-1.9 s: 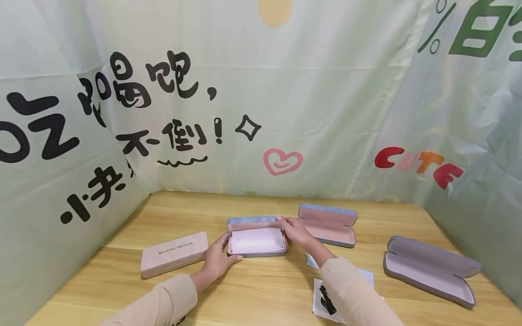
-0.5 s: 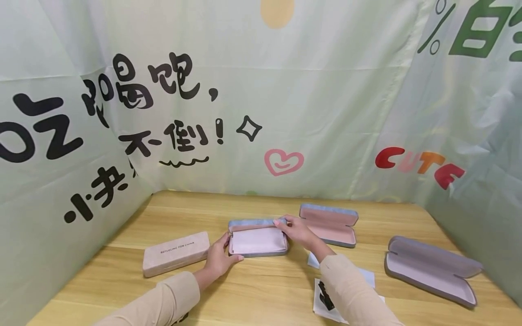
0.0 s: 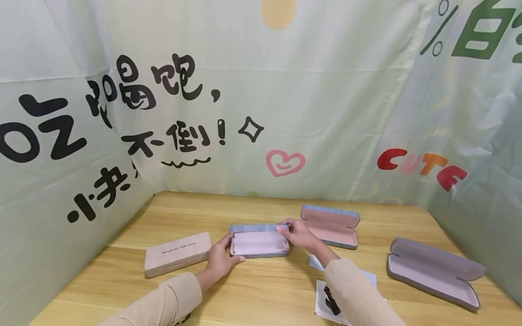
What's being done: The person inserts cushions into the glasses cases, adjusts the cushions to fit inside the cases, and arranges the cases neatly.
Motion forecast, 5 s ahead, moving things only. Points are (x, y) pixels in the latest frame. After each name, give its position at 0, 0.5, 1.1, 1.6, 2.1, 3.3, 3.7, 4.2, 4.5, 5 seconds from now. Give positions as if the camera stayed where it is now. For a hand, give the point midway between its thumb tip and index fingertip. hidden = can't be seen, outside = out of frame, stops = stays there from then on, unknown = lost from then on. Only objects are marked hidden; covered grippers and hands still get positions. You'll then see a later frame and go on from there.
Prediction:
left hand: (240, 247) (241, 247) (241, 247) (241, 246) (242, 247) (275, 249) (288, 247) (309, 247) (318, 248) (326, 249)
right hand: (281, 228) (282, 231) (282, 237) (282, 243) (282, 246) (308, 243) (324, 245) (338, 250) (344, 253) (350, 253)

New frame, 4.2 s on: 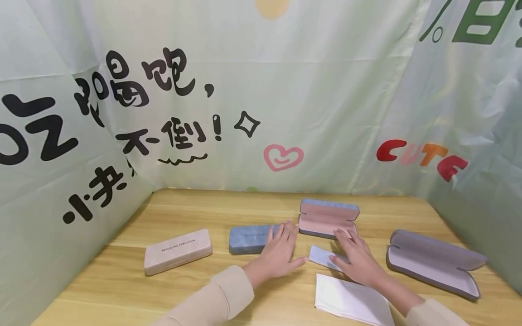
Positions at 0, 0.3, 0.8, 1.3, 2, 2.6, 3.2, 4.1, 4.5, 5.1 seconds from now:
blue glasses case: (329, 220) (329, 220) (329, 220) (329, 220) (330, 224) (333, 230) (334, 233) stops
left hand: (307, 242) (317, 243) (325, 244) (323, 243) (325, 249) (326, 256) (327, 261) (315, 254) (318, 255) (320, 259)
right hand: (337, 244) (343, 247) (349, 247) (349, 247) (353, 252) (357, 260) (360, 263) (370, 266) (369, 268) (369, 270)

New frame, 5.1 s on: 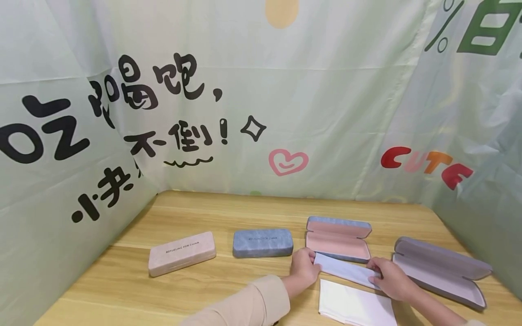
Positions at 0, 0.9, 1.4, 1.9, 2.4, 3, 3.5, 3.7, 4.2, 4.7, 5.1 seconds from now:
light blue folded cloth: (347, 271) (348, 269) (343, 255) (341, 245) (340, 246) stops
left hand: (324, 264) (323, 263) (319, 250) (319, 241) (313, 245) (313, 243) (320, 244) (319, 249) (318, 254) stops
right hand: (373, 276) (377, 273) (377, 260) (374, 248) (372, 248) (371, 248) (374, 240) (374, 233) (372, 221) (368, 220) (365, 223)

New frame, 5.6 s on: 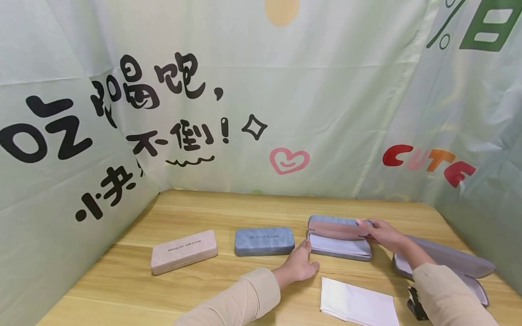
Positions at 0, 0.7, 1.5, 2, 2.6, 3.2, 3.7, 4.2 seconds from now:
right hand: (365, 223) (363, 227) (362, 232) (361, 238) stops

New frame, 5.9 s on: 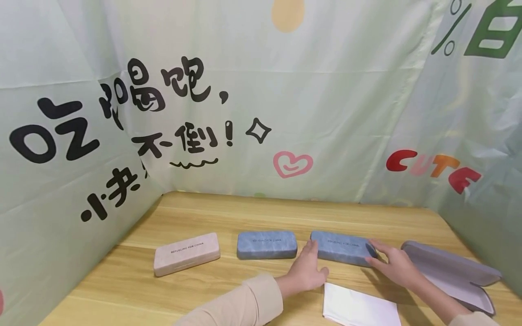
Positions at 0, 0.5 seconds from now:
left hand: (328, 256) (341, 263)
right hand: (372, 251) (389, 260)

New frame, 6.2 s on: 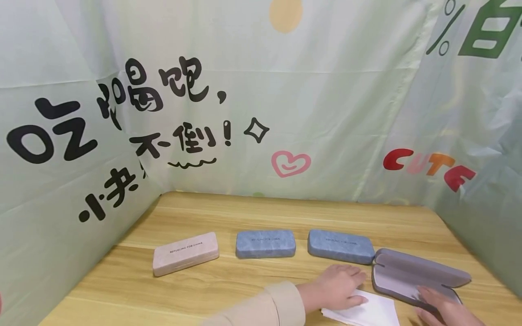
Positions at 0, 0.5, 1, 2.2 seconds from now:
left hand: (373, 290) (346, 289) (341, 289) (336, 296)

